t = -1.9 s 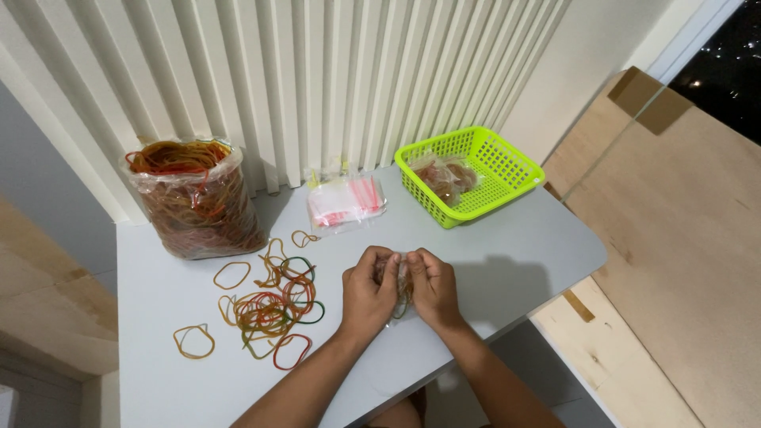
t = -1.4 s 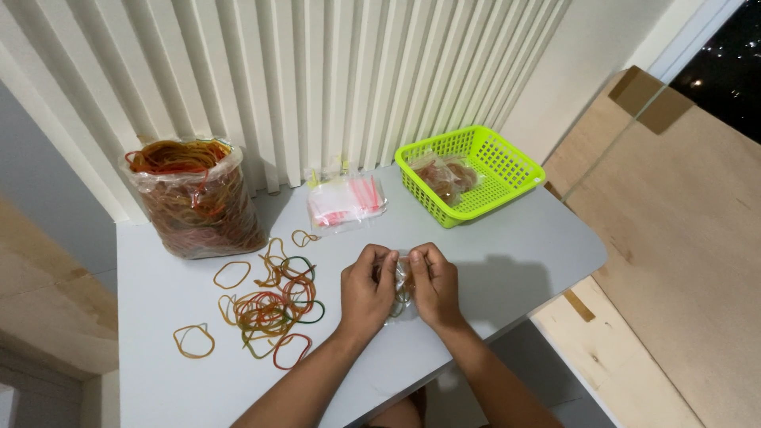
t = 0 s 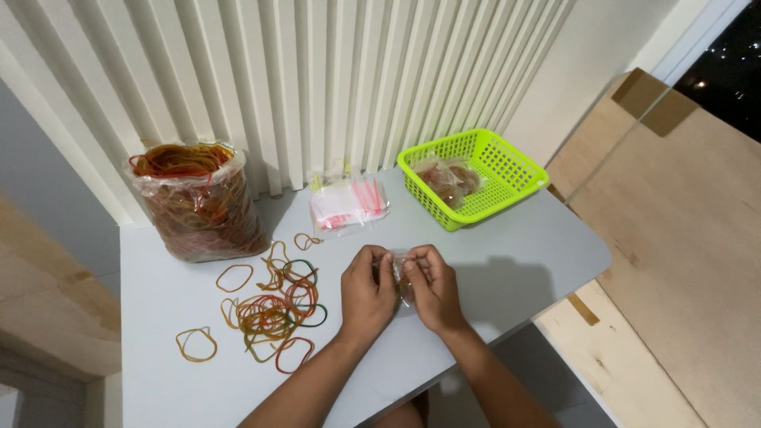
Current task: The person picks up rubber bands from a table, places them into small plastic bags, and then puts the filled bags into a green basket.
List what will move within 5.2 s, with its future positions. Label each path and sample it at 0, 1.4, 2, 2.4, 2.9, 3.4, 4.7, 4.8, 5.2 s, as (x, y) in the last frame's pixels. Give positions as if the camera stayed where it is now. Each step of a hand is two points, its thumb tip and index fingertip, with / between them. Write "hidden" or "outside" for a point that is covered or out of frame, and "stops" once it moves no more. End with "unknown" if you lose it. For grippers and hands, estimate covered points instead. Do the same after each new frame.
small zip bag filled with rubber bands: (403, 281) (405, 284) (405, 284) (404, 287) (405, 288) (405, 291) stops
left hand: (385, 254)/(389, 262) (395, 258)/(398, 262) (396, 261)/(398, 263) (395, 262)/(398, 266) (399, 265)/(401, 268) (390, 255)/(396, 264) (403, 266)/(402, 273) (399, 263)/(400, 269) (393, 256)/(399, 268)
right hand: (410, 260)/(402, 261) (417, 258)/(405, 265) (419, 259)/(407, 264) (418, 261)/(409, 267) (411, 263)/(407, 267) (415, 263)/(412, 269) (408, 265)/(409, 268) (408, 265)/(418, 275) (410, 263)/(425, 279)

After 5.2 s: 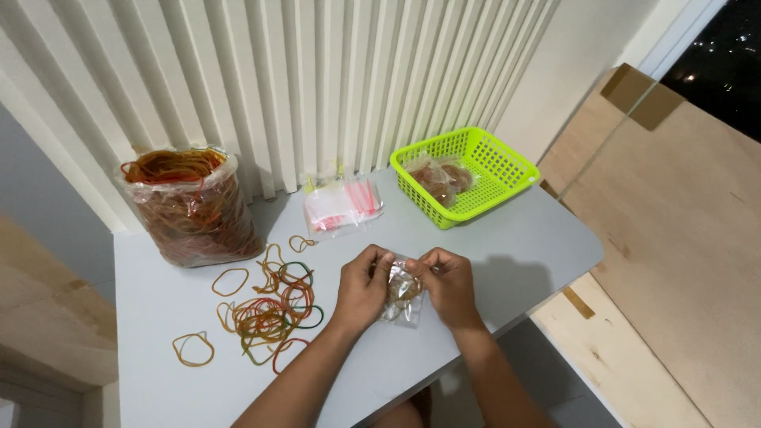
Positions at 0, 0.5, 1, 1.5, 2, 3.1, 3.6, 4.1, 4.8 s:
small zip bag filled with rubber bands: (403, 292) (413, 275) (401, 260) (478, 224) (465, 154) hidden (453, 174) stops
small clear zip bag: hidden hidden hidden hidden hidden hidden hidden (380, 192) (400, 183)
left hand: (388, 254)/(395, 265) (397, 260)/(399, 269) (389, 257)/(388, 252) (386, 268)/(399, 265) stops
right hand: (406, 260)/(421, 276) (433, 247)/(436, 269) (406, 276)/(406, 276) (478, 228)/(479, 229) (482, 149)/(483, 149) (426, 171)/(415, 171) (379, 207)/(373, 205) (409, 202)/(402, 207) (418, 182)/(413, 180)

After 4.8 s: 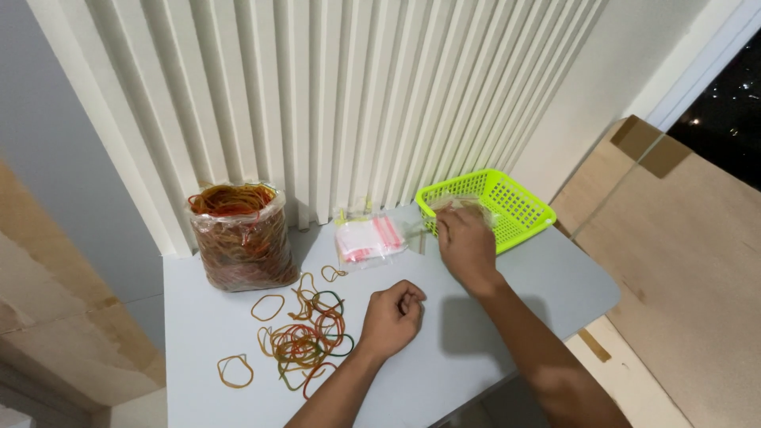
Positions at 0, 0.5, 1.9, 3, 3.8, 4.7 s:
small clear zip bag: (426, 222) (427, 289) (438, 303) (442, 293) (440, 307) (441, 321)
left hand: (411, 302)/(423, 304) (435, 317)/(435, 305) (427, 310)/(429, 308) (443, 334)/(454, 297) (447, 329)/(453, 300) (446, 328)/(447, 300)
right hand: (443, 223)/(438, 220) (436, 304)/(440, 308) (430, 313)/(431, 310) (454, 310)/(450, 304) (454, 317)/(445, 306) (310, 339)/(307, 340)

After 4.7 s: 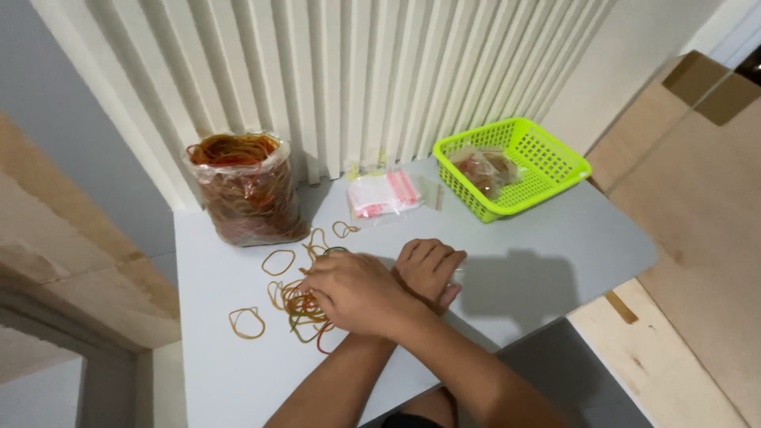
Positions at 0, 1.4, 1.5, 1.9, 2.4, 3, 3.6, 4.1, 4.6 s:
bunch of red, green and tan rubber bands: (304, 297) (478, 238) (482, 245) stops
bunch of red and tan rubber bands: hidden hidden hidden hidden (307, 312) (314, 310) (317, 285) (471, 226) (486, 241)
left hand: (461, 285)/(463, 256) (458, 293)/(467, 265) (458, 294)/(467, 266) (458, 292)/(464, 264) (458, 291)/(463, 264) (464, 292)/(464, 266) (468, 295)/(459, 280) (453, 286)/(459, 255) (450, 280)/(455, 250)
right hand: (317, 293)/(315, 294) (487, 241)/(488, 234) (500, 246)/(496, 242) (472, 226)/(466, 211) (315, 316)/(312, 304) (331, 304)/(330, 302) (335, 274)/(329, 270) (485, 224)/(486, 215) (496, 261)/(496, 240)

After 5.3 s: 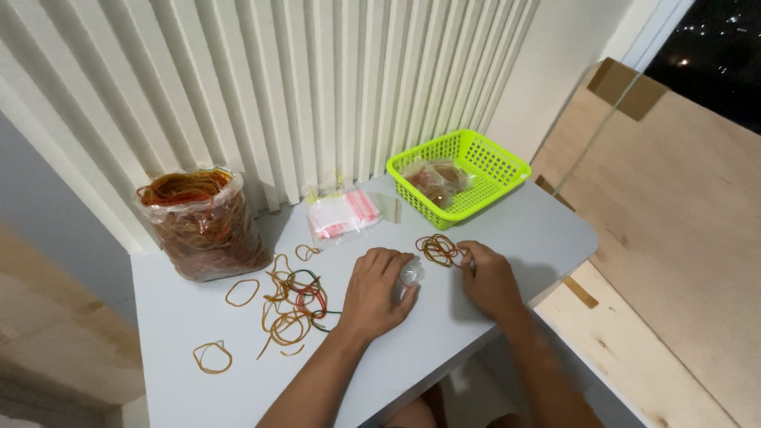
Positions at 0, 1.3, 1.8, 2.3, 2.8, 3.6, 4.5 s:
bunch of red and tan rubber bands: (440, 247) (440, 247) (435, 247) (465, 243) (433, 284) (433, 282) (412, 276)
right hand: (468, 263)/(458, 248) (381, 255)/(370, 247) (449, 250)/(450, 250) (476, 238)/(474, 238) (448, 274)/(448, 261) (441, 292)/(435, 280) (410, 266)/(407, 265)

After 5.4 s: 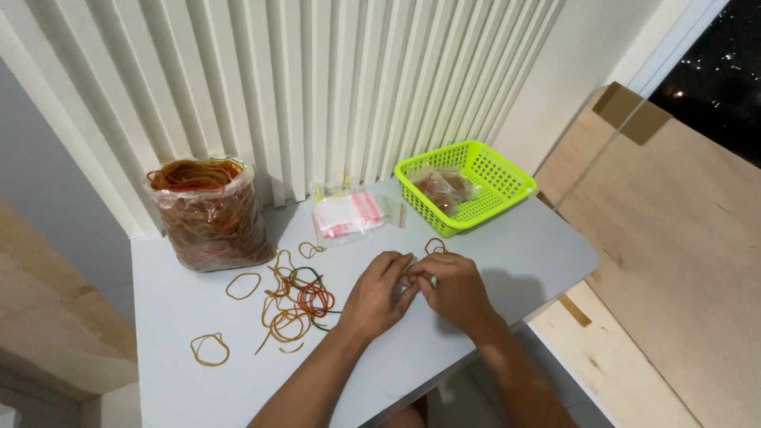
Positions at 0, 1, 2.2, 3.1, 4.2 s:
small clear zip bag: (407, 277) (393, 257) (403, 265) stops
left hand: (411, 289)/(410, 257) (412, 288)/(419, 260) (411, 283)/(408, 254) (398, 278)/(407, 259) (395, 284)/(397, 278)

